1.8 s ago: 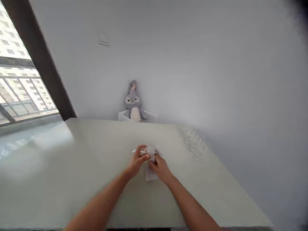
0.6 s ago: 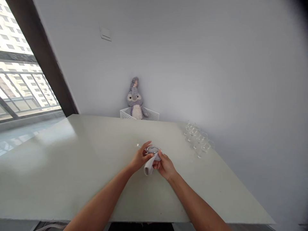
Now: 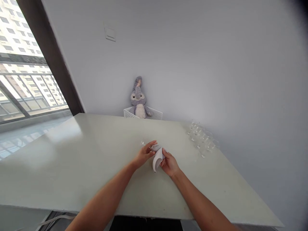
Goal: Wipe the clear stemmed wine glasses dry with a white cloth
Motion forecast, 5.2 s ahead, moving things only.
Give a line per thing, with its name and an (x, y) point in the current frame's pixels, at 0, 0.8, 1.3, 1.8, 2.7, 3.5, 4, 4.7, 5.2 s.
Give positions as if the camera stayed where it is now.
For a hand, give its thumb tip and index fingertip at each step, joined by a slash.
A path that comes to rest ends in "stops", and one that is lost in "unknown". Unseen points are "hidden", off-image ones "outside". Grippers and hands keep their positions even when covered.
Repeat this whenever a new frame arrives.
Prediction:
white cloth: (157, 158) (154, 157) (155, 157) (157, 155) (165, 148) (166, 153) (160, 146) (156, 161) (160, 149)
clear stemmed wine glass: (152, 148) (150, 149) (152, 149) (153, 148) (154, 147) (160, 153) (158, 144) (151, 147) (148, 147)
left hand: (155, 152)/(156, 142) (150, 145)/(154, 144) (152, 146)/(155, 145) (154, 148)/(156, 144) (150, 149)/(152, 146) (157, 156)/(157, 153) (156, 155)/(158, 153) (149, 142)/(154, 145) (146, 140)/(146, 142)
right hand: (162, 149)/(157, 151) (152, 157)/(152, 156) (155, 158)/(154, 158) (155, 156)/(155, 158) (166, 153)/(163, 152) (168, 145)/(165, 148) (158, 149)/(156, 147) (160, 155)/(155, 160) (163, 152)/(164, 154)

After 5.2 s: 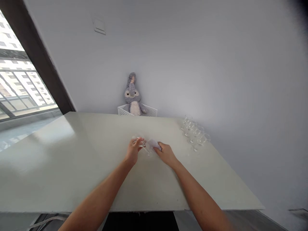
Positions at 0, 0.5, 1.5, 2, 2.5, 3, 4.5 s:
white cloth: (154, 146) (153, 152) (151, 154) (143, 166) (146, 177) (147, 172) (192, 165)
clear stemmed wine glass: (141, 144) (144, 145) (139, 142) (132, 137) (161, 145) (204, 155) hidden
left hand: (139, 137)/(140, 138) (150, 149)/(143, 141) (149, 146)/(148, 144) (136, 138)/(136, 136) (152, 155)/(154, 143) (150, 153)/(151, 145) (144, 145)/(145, 144)
right hand: (156, 148)/(158, 150) (152, 145)/(149, 147) (150, 147)/(147, 150) (147, 156)/(142, 158) (152, 148)/(152, 148) (199, 156)/(201, 160) (206, 154)/(206, 155)

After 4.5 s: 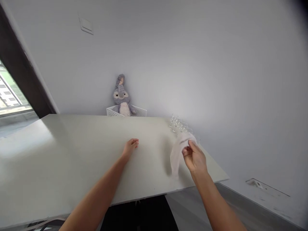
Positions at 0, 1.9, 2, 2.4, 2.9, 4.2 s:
white cloth: (180, 151) (100, 132) (94, 139) (130, 135) (174, 161) (133, 173)
right hand: (190, 141)/(190, 142) (90, 143)/(94, 135) (83, 150)/(86, 141) (124, 142)/(125, 136) (171, 174)/(168, 161) (190, 149)/(192, 146)

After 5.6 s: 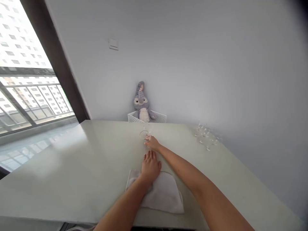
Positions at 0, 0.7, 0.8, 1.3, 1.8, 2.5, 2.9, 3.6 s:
clear stemmed wine glass: (146, 135) (129, 131) (131, 132) (130, 131) hidden hidden hidden hidden
clear stemmed wine glass: hidden hidden hidden hidden hidden (213, 140) (212, 139) (127, 139)
left hand: (159, 162)/(155, 153) (162, 163)/(162, 153) (163, 163)/(163, 153) (162, 164)/(164, 155) (163, 164)/(163, 154) (163, 164)/(160, 155) (163, 165)/(160, 155) (164, 171)/(164, 160)
right hand: (145, 143)/(143, 140) (128, 136)/(126, 135) (128, 135)/(127, 136) (127, 137)/(131, 137) (122, 140)/(125, 139) (190, 149)/(189, 148) (206, 145)/(208, 145) (125, 149)/(125, 147)

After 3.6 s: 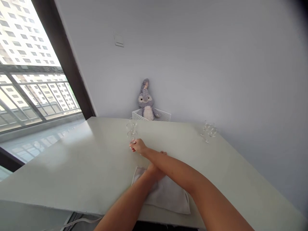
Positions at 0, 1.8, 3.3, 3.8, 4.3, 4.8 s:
clear stemmed wine glass: hidden (148, 142) (124, 150) stops
clear stemmed wine glass: hidden (206, 128) (207, 128) (167, 135) (143, 140) (141, 142)
left hand: (168, 169)/(169, 158) (169, 166)/(169, 159) (170, 166)/(171, 158) (160, 151)/(160, 148) (146, 147)/(146, 143) (136, 146)/(135, 145)
right hand: (129, 146)/(130, 144) (145, 150)/(144, 149) (200, 131)/(205, 128) (162, 141)/(161, 141) (140, 146)/(142, 148) (158, 165)/(153, 167)

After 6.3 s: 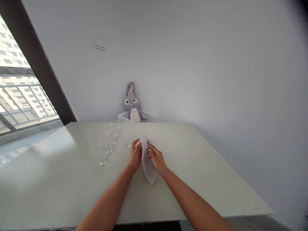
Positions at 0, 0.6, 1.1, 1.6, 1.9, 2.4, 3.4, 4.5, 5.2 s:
white cloth: (148, 162) (150, 163) (146, 163) (147, 163) (145, 163) (145, 162) (148, 159) (157, 141) (161, 151)
clear stemmed wine glass: (140, 144) (143, 146) (144, 145) (144, 146) (144, 150) (144, 148) (145, 148) (145, 143) (158, 149)
left hand: (139, 143)/(139, 140) (148, 150)/(147, 141) (147, 150)/(148, 141) (149, 151)/(149, 142) (146, 148)/(148, 148) (146, 147)/(148, 147) (147, 147)/(149, 146) (143, 149)/(142, 149) (155, 155)/(154, 147)
right hand: (150, 149)/(147, 145) (153, 148)/(149, 151) (153, 149)/(148, 151) (152, 149)/(150, 150) (145, 157)/(147, 160) (146, 157)/(146, 159) (148, 155)/(149, 158) (156, 150)/(153, 145) (166, 139)/(159, 143)

